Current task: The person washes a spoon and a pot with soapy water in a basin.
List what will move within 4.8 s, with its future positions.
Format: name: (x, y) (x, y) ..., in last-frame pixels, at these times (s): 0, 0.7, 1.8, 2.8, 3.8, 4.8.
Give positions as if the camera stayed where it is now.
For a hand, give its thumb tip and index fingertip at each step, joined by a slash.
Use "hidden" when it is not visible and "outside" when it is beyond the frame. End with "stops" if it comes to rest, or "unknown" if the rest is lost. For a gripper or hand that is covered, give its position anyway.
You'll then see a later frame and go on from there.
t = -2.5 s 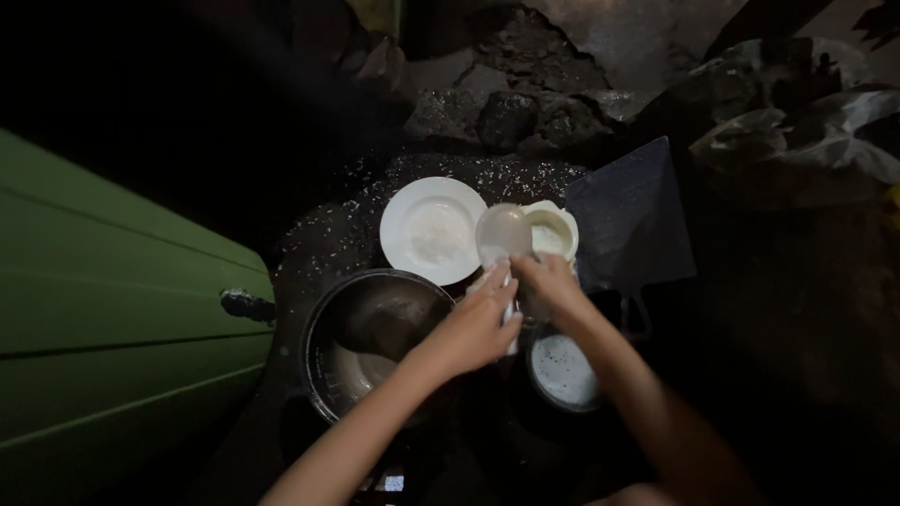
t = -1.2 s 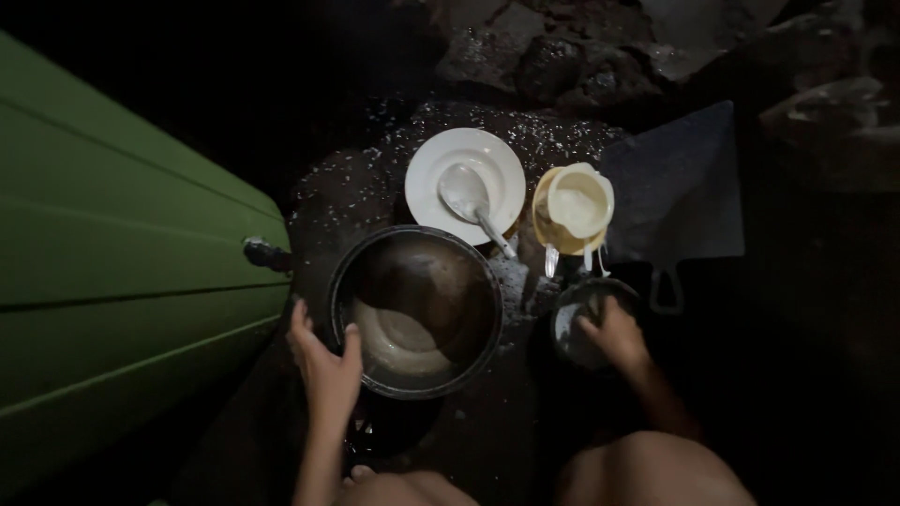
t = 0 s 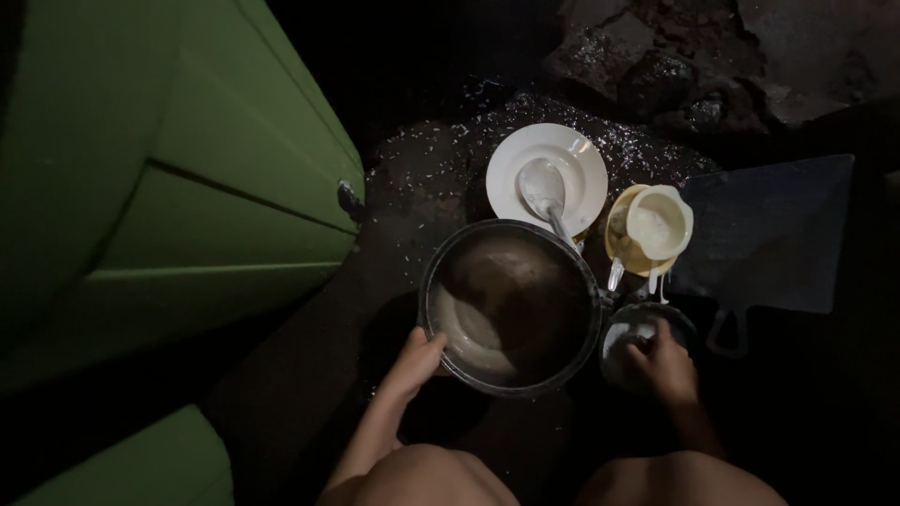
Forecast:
small dark scrubbing sponge: (643, 336) (498, 279) hidden hidden (467, 301) hidden
left hand: (442, 333)/(451, 332) (441, 311)/(419, 277) (439, 308)/(430, 270) (440, 299)/(429, 272) (434, 304)/(425, 268) (434, 310)/(423, 271)
right hand: (630, 343)/(655, 321) (508, 312)/(488, 268) (496, 282)/(491, 279) (510, 286)/(512, 292) (488, 304)/(491, 302) (489, 292)/(488, 294)

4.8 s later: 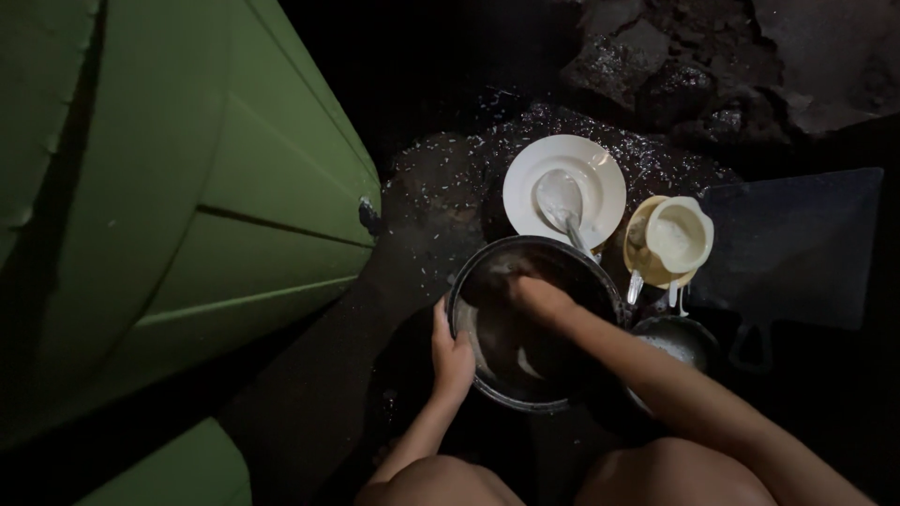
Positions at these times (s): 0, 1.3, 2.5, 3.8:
right hand: (511, 309)/(510, 311) (533, 321)/(536, 323) (509, 305)/(507, 302) (492, 329)/(481, 318)

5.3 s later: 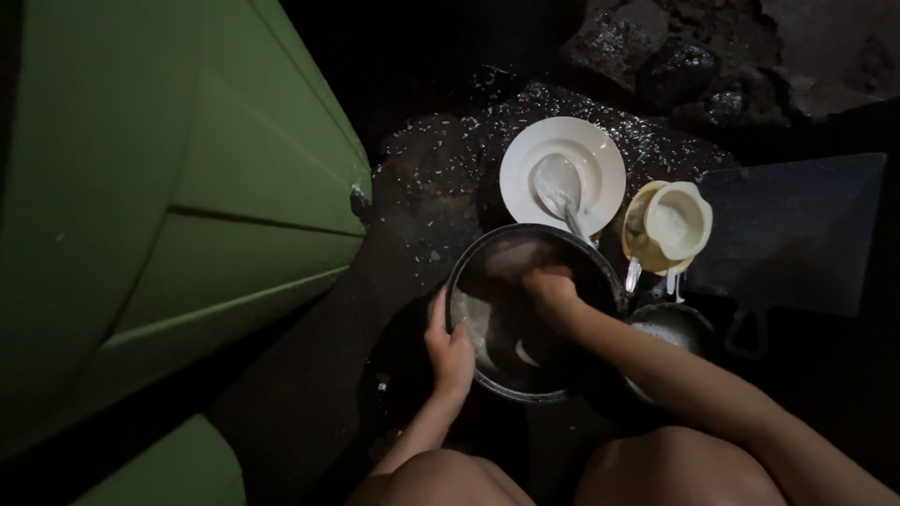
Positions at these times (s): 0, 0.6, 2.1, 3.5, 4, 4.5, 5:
left hand: (460, 323)/(450, 282) (453, 320)/(442, 281) (455, 317)/(446, 284) (451, 293)/(425, 265) (452, 289)/(451, 270) stops
right hand: (534, 285)/(536, 287) (524, 340)/(525, 331) (481, 281)/(479, 276) (526, 274)/(527, 277) (519, 295)/(522, 294) (520, 297)/(524, 299) (510, 284)/(513, 286)

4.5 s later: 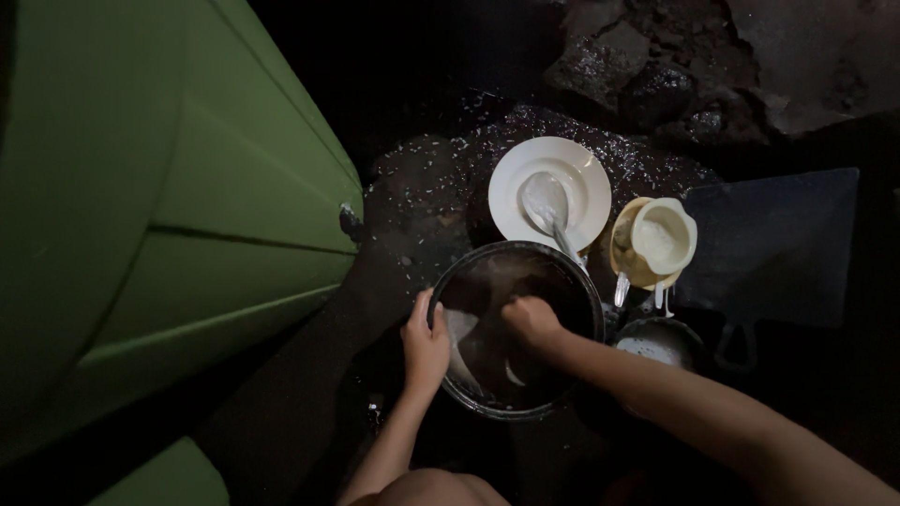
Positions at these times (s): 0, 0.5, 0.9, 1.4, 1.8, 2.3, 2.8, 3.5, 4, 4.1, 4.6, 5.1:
left hand: (439, 305)/(433, 288) (440, 306)/(438, 290) (441, 307)/(438, 291) (442, 306)/(439, 291) (442, 304)/(438, 289) (443, 304)/(440, 289) (444, 304)/(441, 290) (443, 304)/(444, 298) (439, 355)/(430, 316) (442, 371)/(429, 331) (452, 387)/(433, 348) (444, 312)/(434, 282)
right hand: (510, 315)/(514, 318) (500, 303)/(503, 304) (490, 302)/(491, 301) (501, 296)/(504, 300) (515, 296)/(517, 300) (512, 309)/(517, 316) (520, 303)/(521, 308) (521, 318)/(524, 322) (524, 312)/(525, 317) (521, 312)/(520, 315) (517, 308)/(510, 307) (503, 311)/(500, 314)

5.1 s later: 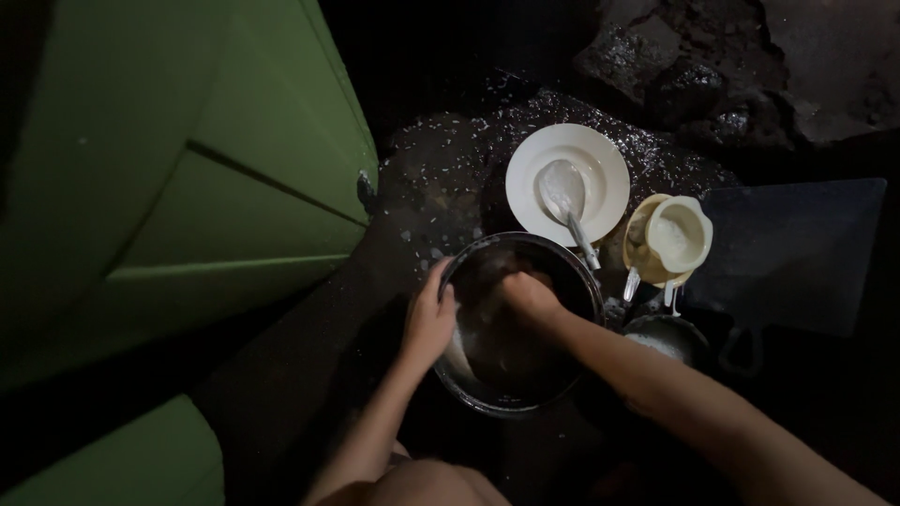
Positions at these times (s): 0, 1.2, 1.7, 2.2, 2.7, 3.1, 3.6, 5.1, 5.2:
left hand: (453, 287)/(444, 257) (446, 293)/(443, 270) (450, 295)/(448, 271) stops
right hand: (508, 293)/(505, 295) (499, 297)/(496, 300) (505, 301)/(507, 302) (489, 309)/(496, 301) (492, 298)/(498, 301) (497, 303)/(495, 305) (492, 299)/(496, 299) (513, 302)/(517, 311) (510, 292)/(507, 302)

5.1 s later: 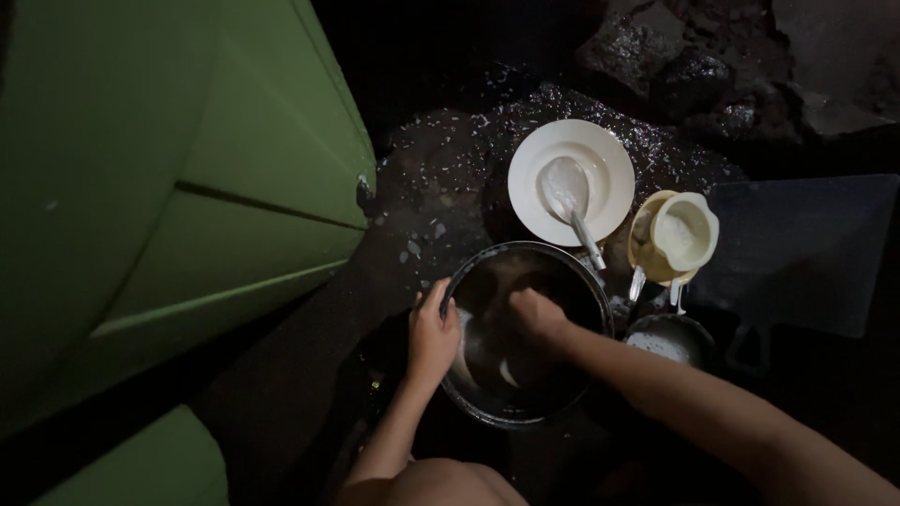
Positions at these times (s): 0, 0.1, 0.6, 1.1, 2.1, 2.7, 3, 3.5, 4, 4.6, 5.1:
large dark cooking pot: (525, 333) (522, 333) (523, 330) (527, 331) (520, 311) (515, 319) (518, 319) stops
left hand: (451, 298)/(450, 275) (452, 298)/(451, 277) (452, 297)/(451, 274) (453, 298)/(454, 276) (462, 340)/(423, 311) (439, 294)/(438, 262) stops
right hand: (513, 304)/(516, 312) (510, 294)/(507, 303) (496, 313)/(501, 314) (487, 311)/(488, 309) (514, 305)/(510, 295) (488, 310)/(491, 312) (492, 304)/(492, 308) (493, 298)/(495, 302) (487, 302)/(486, 299) (492, 288)/(492, 287) (481, 295)/(477, 285)

